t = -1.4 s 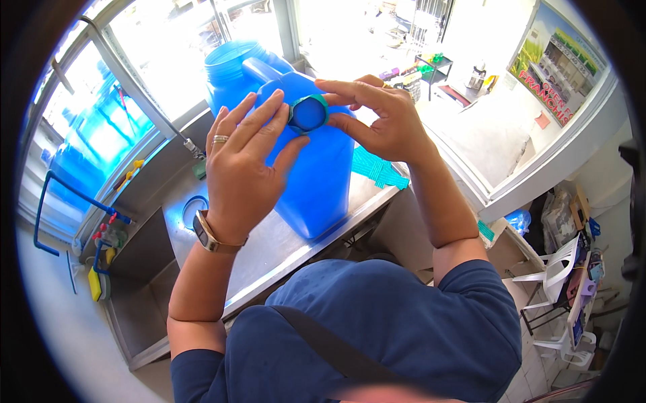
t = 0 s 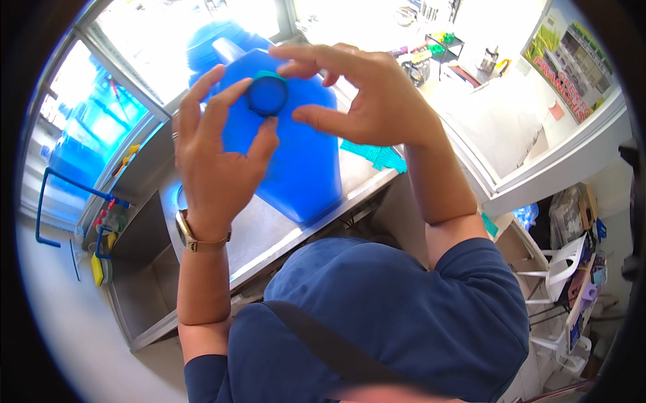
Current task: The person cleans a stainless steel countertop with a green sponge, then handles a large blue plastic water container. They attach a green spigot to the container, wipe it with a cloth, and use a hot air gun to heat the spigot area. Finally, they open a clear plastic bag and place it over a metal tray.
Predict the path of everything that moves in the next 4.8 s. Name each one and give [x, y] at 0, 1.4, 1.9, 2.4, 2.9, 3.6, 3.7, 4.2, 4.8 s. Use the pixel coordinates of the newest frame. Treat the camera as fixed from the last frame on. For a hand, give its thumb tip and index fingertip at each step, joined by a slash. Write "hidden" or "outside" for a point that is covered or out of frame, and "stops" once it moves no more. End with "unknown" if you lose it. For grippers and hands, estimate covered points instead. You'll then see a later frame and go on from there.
large blue plastic water container: [283, 139] [283, 139] [283, 139] [283, 139] [283, 139] [283, 139] [283, 139] [294, 118] [280, 118]
green plastic shrink seal: [268, 94] [354, 48] stops
green plastic shrink seal: hidden hidden hidden hidden hidden [385, 104] [392, 101] [289, 205] [312, 169]
left hand: [265, 122]/[248, 82] [235, 219]/[169, 178] [239, 221]/[184, 180] [249, 219]/[197, 174] [232, 224]/[180, 187] [227, 207]/[193, 166] [206, 187]/[191, 155] [198, 99]/[225, 97] [203, 100]/[229, 93]
right hand: [303, 111]/[281, 56] [383, 164]/[386, 157] [354, 174]/[366, 165] [378, 144]/[376, 140] [384, 131]/[382, 124] [393, 107]/[395, 105] [400, 106]/[401, 104] [313, 193]/[308, 188] [329, 165]/[326, 159]

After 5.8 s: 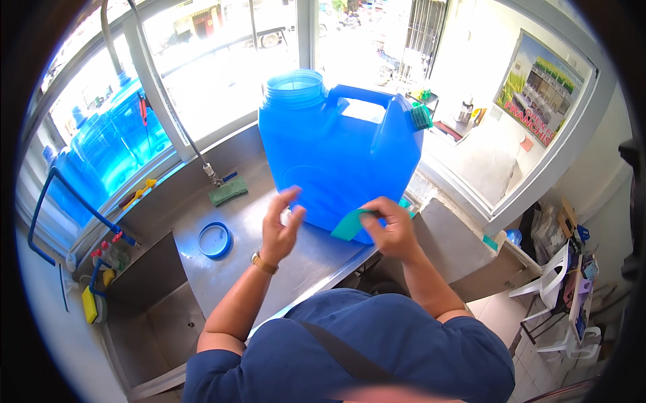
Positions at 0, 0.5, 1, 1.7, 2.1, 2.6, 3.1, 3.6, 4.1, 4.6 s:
green plastic shrink seal: [350, 225] [304, 231] [304, 233] [299, 232] [270, 207] [286, 195] [284, 197] [286, 200] stops
left hand: [304, 213]/[297, 193] [300, 232]/[302, 235] [295, 234]/[295, 235] [291, 236]/[291, 240] [273, 205]/[269, 207] [287, 197]/[281, 197] [292, 203]/[290, 192] [289, 208]/[285, 193] stops
right hand: [365, 215]/[364, 212] [314, 230]/[315, 215] [316, 223]/[314, 218] [312, 227]/[308, 222] [317, 243]/[314, 230] [330, 259]/[329, 246] [330, 263]/[331, 250] stops

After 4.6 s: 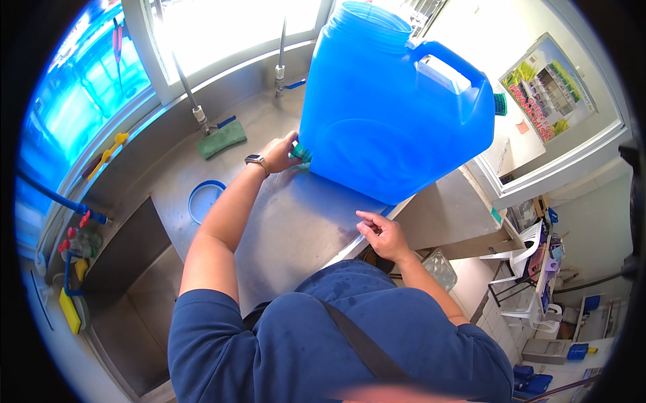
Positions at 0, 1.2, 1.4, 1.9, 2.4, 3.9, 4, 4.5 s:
green plastic shrink seal: [500, 104] [500, 104] [500, 104] [500, 104] [500, 104] [500, 104] [500, 104] [484, 94]
black hot air gun: hidden hidden hidden hidden hidden [427, 257] [446, 245] [550, 194]
left hand: [300, 163]/[298, 139] [288, 183]/[276, 148] [307, 241]/[294, 207] [327, 288]/[304, 254] [331, 294]/[298, 258] [431, 186]/[447, 140] [475, 133]/[491, 81] [481, 106]/[472, 75]
right hand: [361, 227]/[359, 213] [399, 225]/[395, 224] [403, 233]/[399, 240] [336, 244]/[333, 239] [310, 222]/[310, 217] [428, 280]/[430, 262] [437, 275]/[443, 256] [549, 222]/[540, 209]

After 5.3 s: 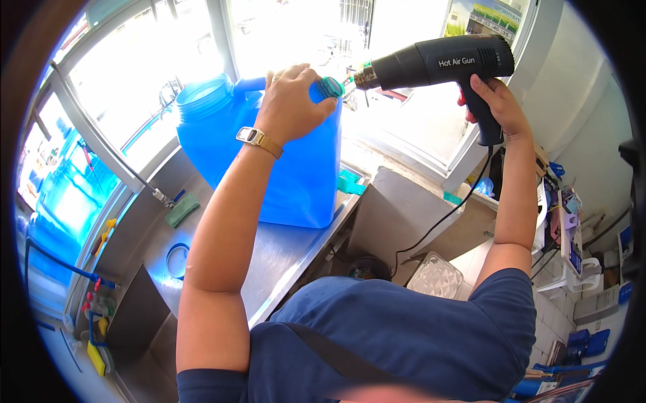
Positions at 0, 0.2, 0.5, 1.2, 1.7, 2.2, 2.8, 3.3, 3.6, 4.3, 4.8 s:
black hot air gun: [444, 63] [443, 62] [442, 59] [416, 15] [417, 16] [392, 9] [415, 25] [434, 60] [445, 76] [468, 104] [464, 189]
left hand: [329, 100]/[314, 78] [329, 100]/[314, 78] [329, 100]/[314, 78] [330, 101]/[316, 78] [329, 100]/[316, 78] [330, 101]/[293, 56] [329, 104]/[312, 86] [317, 102]/[301, 79] [232, 164]/[228, 164] [217, 201]/[219, 198] [221, 179]/[233, 177]
right hand: [470, 73]/[462, 86] [468, 73]/[460, 84] [467, 71]/[461, 83] [450, 20]/[462, 33] [454, 12]/[464, 20] [432, 1]/[454, 21] [440, 34]/[448, 50] [456, 74]/[449, 85] [465, 93]/[458, 101] [479, 143]/[479, 136] [436, 244]/[447, 195]

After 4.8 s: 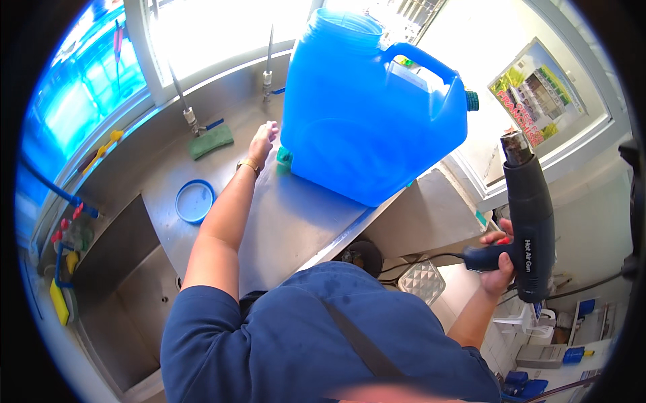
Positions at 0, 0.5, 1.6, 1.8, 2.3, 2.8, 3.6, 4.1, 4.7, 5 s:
black hot air gun: [530, 222] [496, 176] [455, 201] [408, 224] [322, 227] [287, 209] [228, 137] [296, 202] [422, 249] [429, 249]
left hand: [270, 121]/[279, 123] [282, 87]/[296, 91] [269, 130]/[287, 151] [272, 130]/[289, 151] [276, 126]/[295, 149] [274, 127]/[296, 153] [166, 158]/[197, 149] [177, 188]/[205, 181] [311, 238]/[299, 219] [425, 154]/[431, 118]
right hand: [504, 254]/[512, 220] [475, 216]/[468, 168] [445, 235]/[435, 222] [403, 258]/[405, 243] [335, 259]/[339, 227] [307, 243]/[316, 212] [241, 142]/[236, 139] [321, 212]/[334, 193] [427, 277]/[422, 257] [422, 275]/[423, 253]

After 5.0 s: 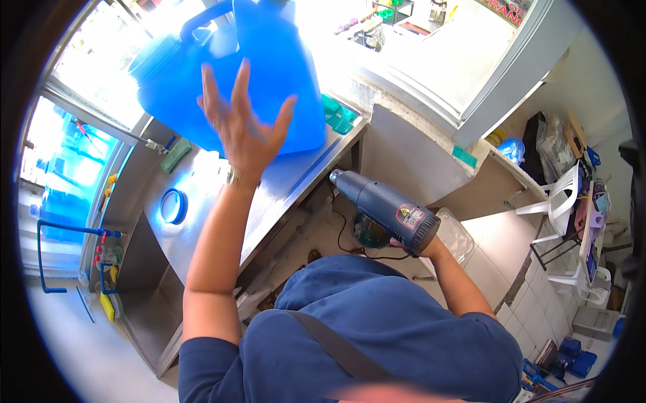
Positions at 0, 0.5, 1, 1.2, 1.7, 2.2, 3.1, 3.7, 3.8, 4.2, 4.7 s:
large blue plastic water container: [247, 86] [250, 87] [247, 95] [247, 104] stops
black hot air gun: [389, 210] [412, 207] [395, 205] [392, 210] [360, 225] [228, 234] [209, 234] stops
left hand: [292, 102]/[246, 67] [299, 27]/outside [280, 43]/outside [262, 60]/outside [229, 92]/[163, 38] [212, 316]/[192, 311] [247, 314]/[249, 314] [246, 302]/[249, 299] [246, 301]/[247, 298] [242, 302]/[243, 300] [246, 308]/[246, 306]
right hand: [389, 244]/[389, 215] [404, 243]/[408, 222] [393, 242]/[394, 221] [391, 247]/[391, 223] [381, 254]/[369, 230] [263, 241]/[242, 220] [230, 261]/[217, 247] [282, 309]/[272, 300] [281, 310]/[272, 301] [270, 312]/[263, 303] [277, 319]/[271, 309]

